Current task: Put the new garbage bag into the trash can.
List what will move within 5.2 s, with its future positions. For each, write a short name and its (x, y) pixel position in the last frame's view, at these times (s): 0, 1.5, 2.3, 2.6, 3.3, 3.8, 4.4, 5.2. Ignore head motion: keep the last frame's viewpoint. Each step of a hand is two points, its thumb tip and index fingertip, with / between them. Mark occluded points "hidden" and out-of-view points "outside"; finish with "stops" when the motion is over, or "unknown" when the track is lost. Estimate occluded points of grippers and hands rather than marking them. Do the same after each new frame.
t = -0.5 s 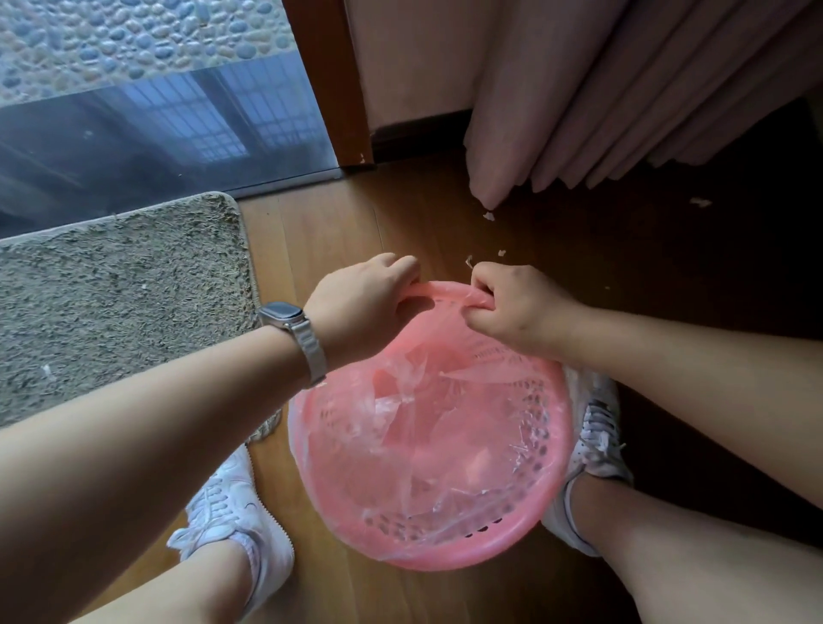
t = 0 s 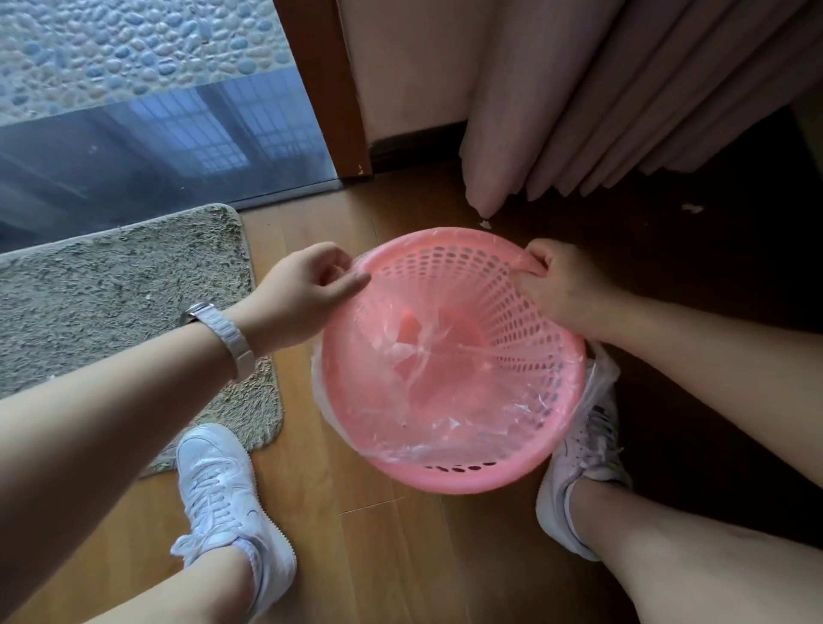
pink perforated trash can: (451, 360) (430, 388) (449, 352) (466, 377) (473, 392) (470, 399) (475, 410) (448, 371)
clear plastic garbage bag: (440, 373) (425, 372) (446, 357) (456, 375) (461, 383) (456, 390) (461, 397) (444, 371)
left hand: (369, 275)/(354, 278) (395, 278)/(388, 274) (369, 256)/(370, 248) (374, 263)/(375, 273) (408, 300)/(395, 285) (369, 293)/(365, 302) (423, 294)/(421, 281) (391, 278)/(392, 250)
right hand: (514, 276)/(544, 277) (407, 283)/(413, 250) (483, 253)/(512, 256) (420, 252)/(420, 225) (423, 244)/(421, 247) (426, 248)/(419, 257) (476, 268)/(456, 276) (481, 258)/(496, 257)

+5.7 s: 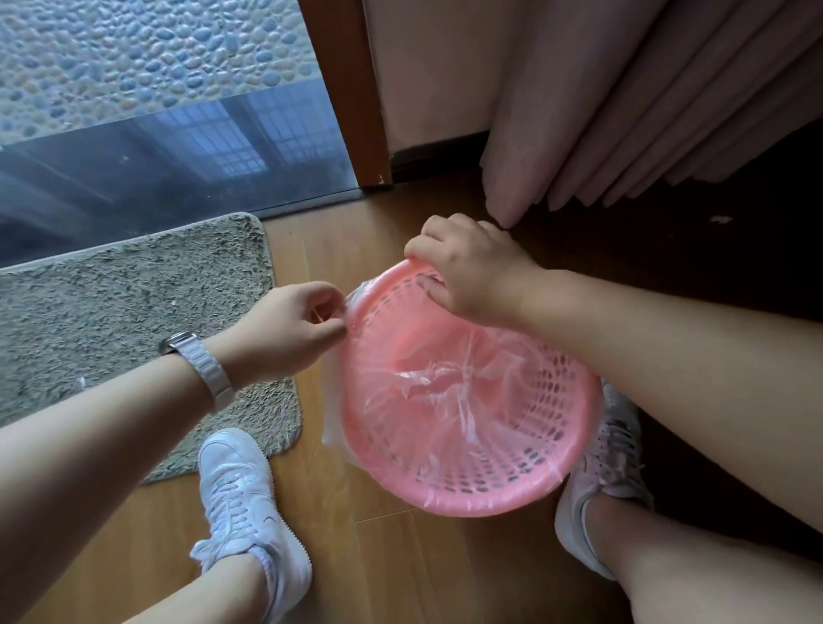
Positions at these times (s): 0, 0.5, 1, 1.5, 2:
pink perforated trash can: (468, 383) (462, 389) (467, 389) (471, 307) (496, 249)
clear plastic garbage bag: (457, 385) (452, 390) (458, 389) (469, 320) (489, 258)
left hand: (344, 322)/(346, 321) (348, 341)/(340, 345) (392, 308)/(373, 307) (383, 240)/(365, 254) (377, 158)/(366, 123)
right hand: (418, 274)/(412, 252) (418, 268)/(414, 262) (467, 285)/(479, 259) (509, 213)/(501, 187) (564, 144)/(565, 122)

